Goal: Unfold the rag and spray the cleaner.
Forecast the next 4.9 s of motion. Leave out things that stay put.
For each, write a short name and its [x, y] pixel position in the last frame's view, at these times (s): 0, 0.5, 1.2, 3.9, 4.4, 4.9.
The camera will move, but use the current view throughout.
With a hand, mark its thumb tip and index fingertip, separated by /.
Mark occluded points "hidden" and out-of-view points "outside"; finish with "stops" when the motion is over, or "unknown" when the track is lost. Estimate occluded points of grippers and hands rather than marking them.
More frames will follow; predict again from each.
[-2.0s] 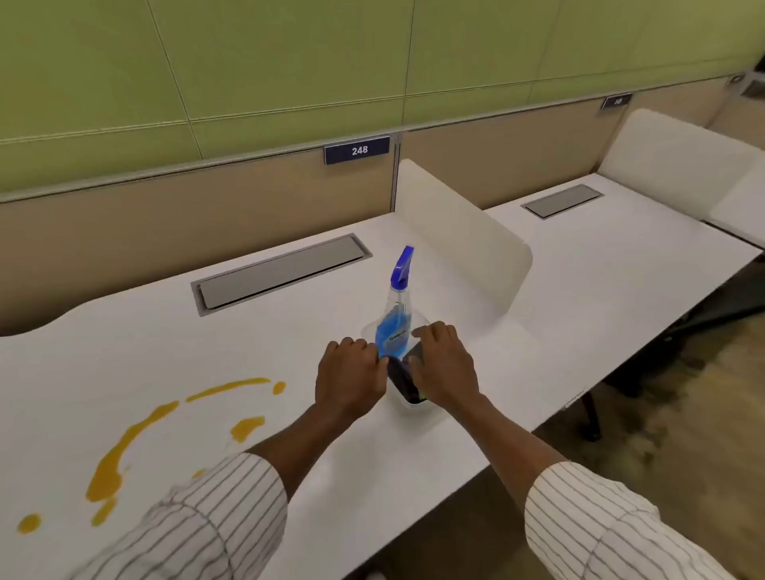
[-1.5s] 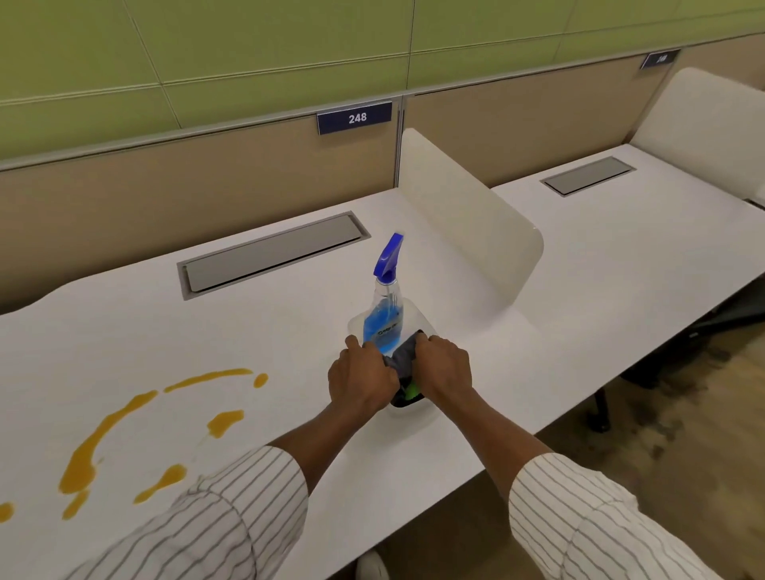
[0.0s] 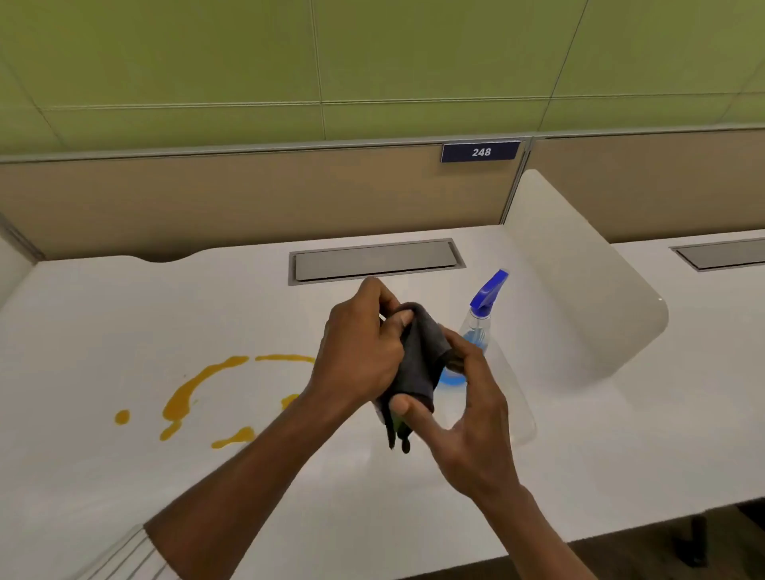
gray and green rag: [412, 368] [294, 389] [230, 414] [202, 406] [179, 398] [205, 389]
blue cleaner spray bottle: [475, 331] [475, 331] [475, 331] [341, 424] [319, 448] [331, 426]
left hand: [401, 307]/[393, 311] [291, 326]/[282, 327] [184, 383]/[247, 353] [164, 302]/[187, 354] [115, 299]/[135, 363] [141, 302]/[163, 351]
right hand: [403, 388]/[434, 336] [285, 397]/[319, 328] [256, 343]/[245, 329] [256, 394]/[276, 383] [201, 429]/[252, 424] [223, 398]/[275, 398]

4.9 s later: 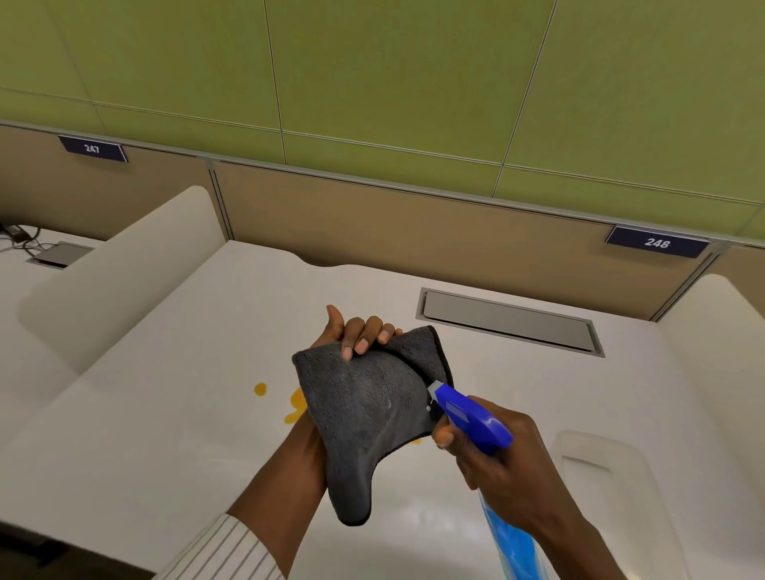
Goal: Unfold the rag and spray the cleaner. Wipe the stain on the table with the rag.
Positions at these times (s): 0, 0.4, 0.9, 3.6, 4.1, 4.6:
gray and green rag: [371, 399] [380, 404] [390, 415] hidden [434, 478] [364, 519]
blue cleaner spray bottle: [495, 488] [488, 489] [504, 487] [608, 374] stops
left hand: [338, 304]/[355, 355] [375, 311]/[378, 363] [366, 323]/[379, 370] unknown
right hand: [442, 428]/[451, 437] [425, 431]/[448, 444] [448, 426]/[456, 437] [607, 335]/[638, 338] [514, 432]/[531, 416] [395, 477]/[417, 457]

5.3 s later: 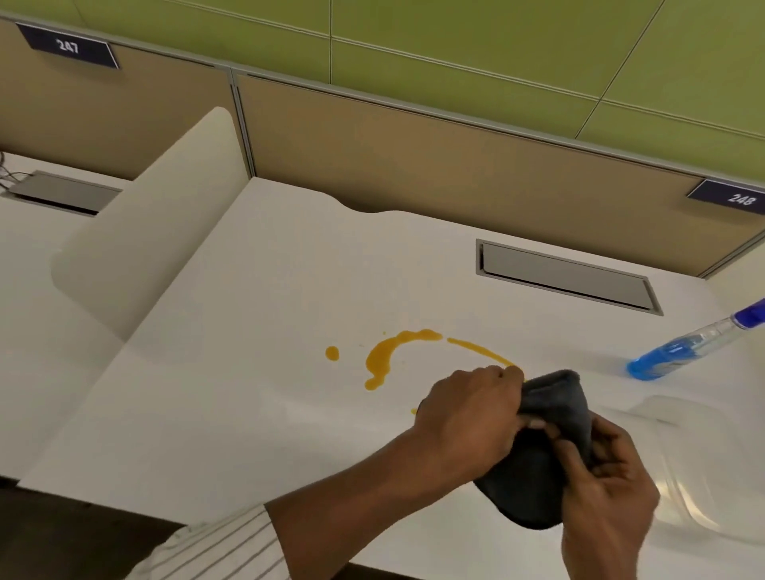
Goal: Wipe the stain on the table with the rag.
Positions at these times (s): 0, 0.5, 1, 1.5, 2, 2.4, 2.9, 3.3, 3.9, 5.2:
gray and green rag: [538, 452] [573, 448] [606, 443] [471, 416] [473, 392] [451, 406] [464, 434] [506, 401] [531, 378] [514, 362]

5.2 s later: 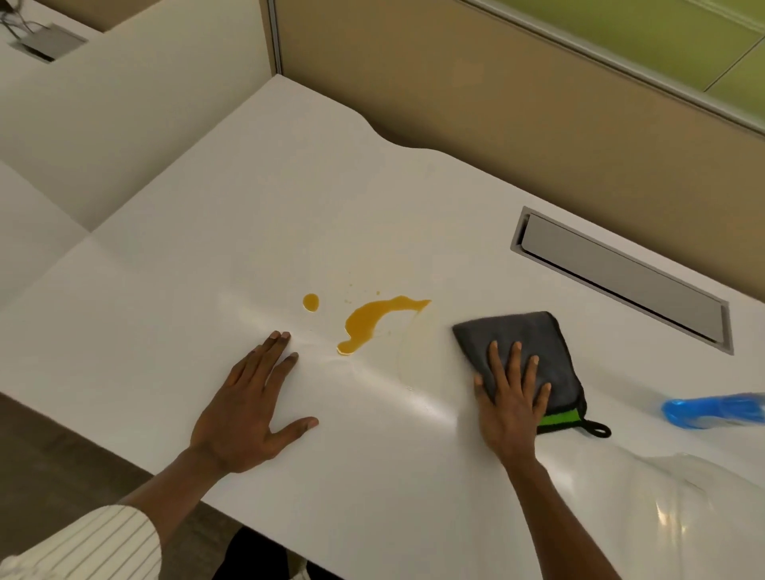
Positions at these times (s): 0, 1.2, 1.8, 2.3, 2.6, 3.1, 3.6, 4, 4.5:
gray and green rag: [524, 366] [428, 337] [391, 290] [389, 262] [344, 329] [334, 304] [382, 314] [380, 393] [438, 379]
left hand: [313, 413]/[293, 351] [314, 412]/[291, 349] [313, 411]/[291, 348] [295, 412]/[265, 337] [237, 385]/[199, 318] [236, 380]/[202, 319] [234, 380]/[202, 320] [263, 396]/[238, 339] [306, 445]/[293, 384]
right hand: [480, 377]/[500, 346] [398, 370]/[403, 332] [361, 315]/[367, 283] [354, 272]/[365, 250] [313, 369]/[317, 329] [297, 334]/[310, 297] [336, 328]/[356, 299] [347, 431]/[356, 387] [398, 406]/[414, 367]

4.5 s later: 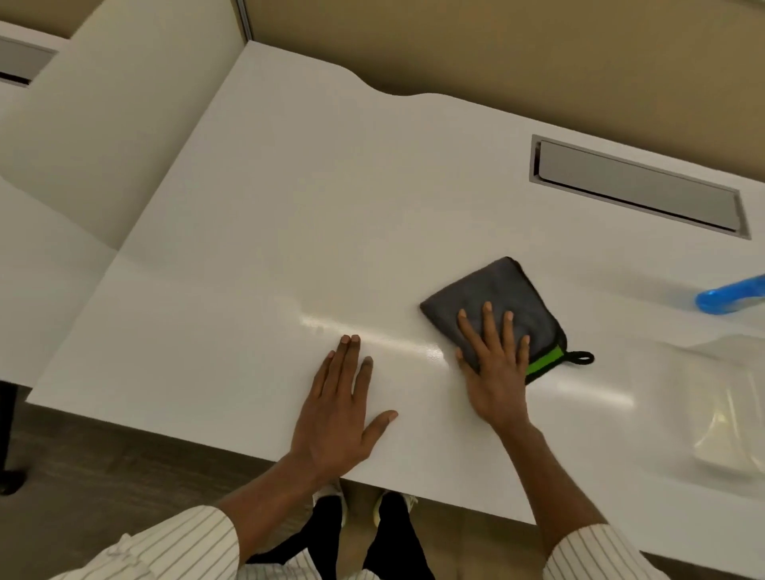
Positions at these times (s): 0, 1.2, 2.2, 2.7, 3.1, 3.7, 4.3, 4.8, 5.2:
gray and green rag: [496, 318] [487, 279] [356, 247] [422, 267] [389, 317] [388, 301] [376, 240] [530, 255] [544, 314]
left hand: [389, 404]/[360, 353] [384, 413]/[347, 367] [381, 420]/[345, 375] stops
right hand: [463, 351]/[470, 312] [446, 297]/[459, 267] [335, 292]/[328, 257] [394, 303]/[394, 267] [378, 368]/[362, 327] [366, 347]/[356, 307] [359, 279]/[346, 241] [492, 275]/[501, 244] [492, 329]/[509, 296]

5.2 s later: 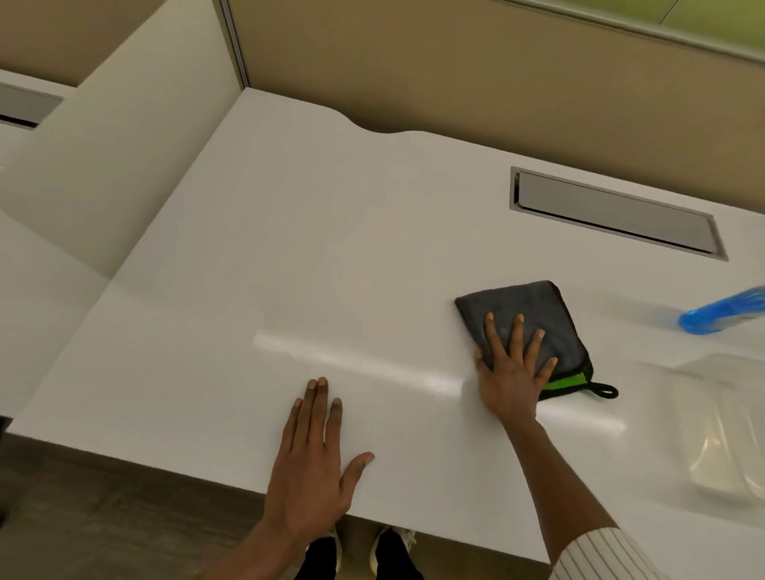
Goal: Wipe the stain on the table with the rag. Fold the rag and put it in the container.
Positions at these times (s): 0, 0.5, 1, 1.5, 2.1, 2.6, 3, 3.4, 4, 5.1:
gray and green rag: [527, 336] [421, 372] [501, 396] [541, 419] [582, 342] [552, 403] [575, 321] [515, 345] [509, 412] [645, 467]
left hand: [366, 448]/[331, 400] [368, 449]/[332, 398] [418, 462]/[389, 431] [434, 481]/[427, 425] [433, 481]/[430, 424] [459, 490]/[445, 435] [475, 475]/[455, 427] [470, 478]/[456, 425] [459, 384]/[441, 391] [577, 433]/[576, 401]
right hand: [478, 352]/[493, 319] [386, 420]/[389, 374] [462, 434]/[472, 392] [481, 427]/[510, 394] [539, 359]/[554, 328] [504, 429]/[519, 390] [528, 333]/[541, 306] [484, 380]/[483, 344] [577, 410]/[554, 392] [705, 513]/[737, 496]

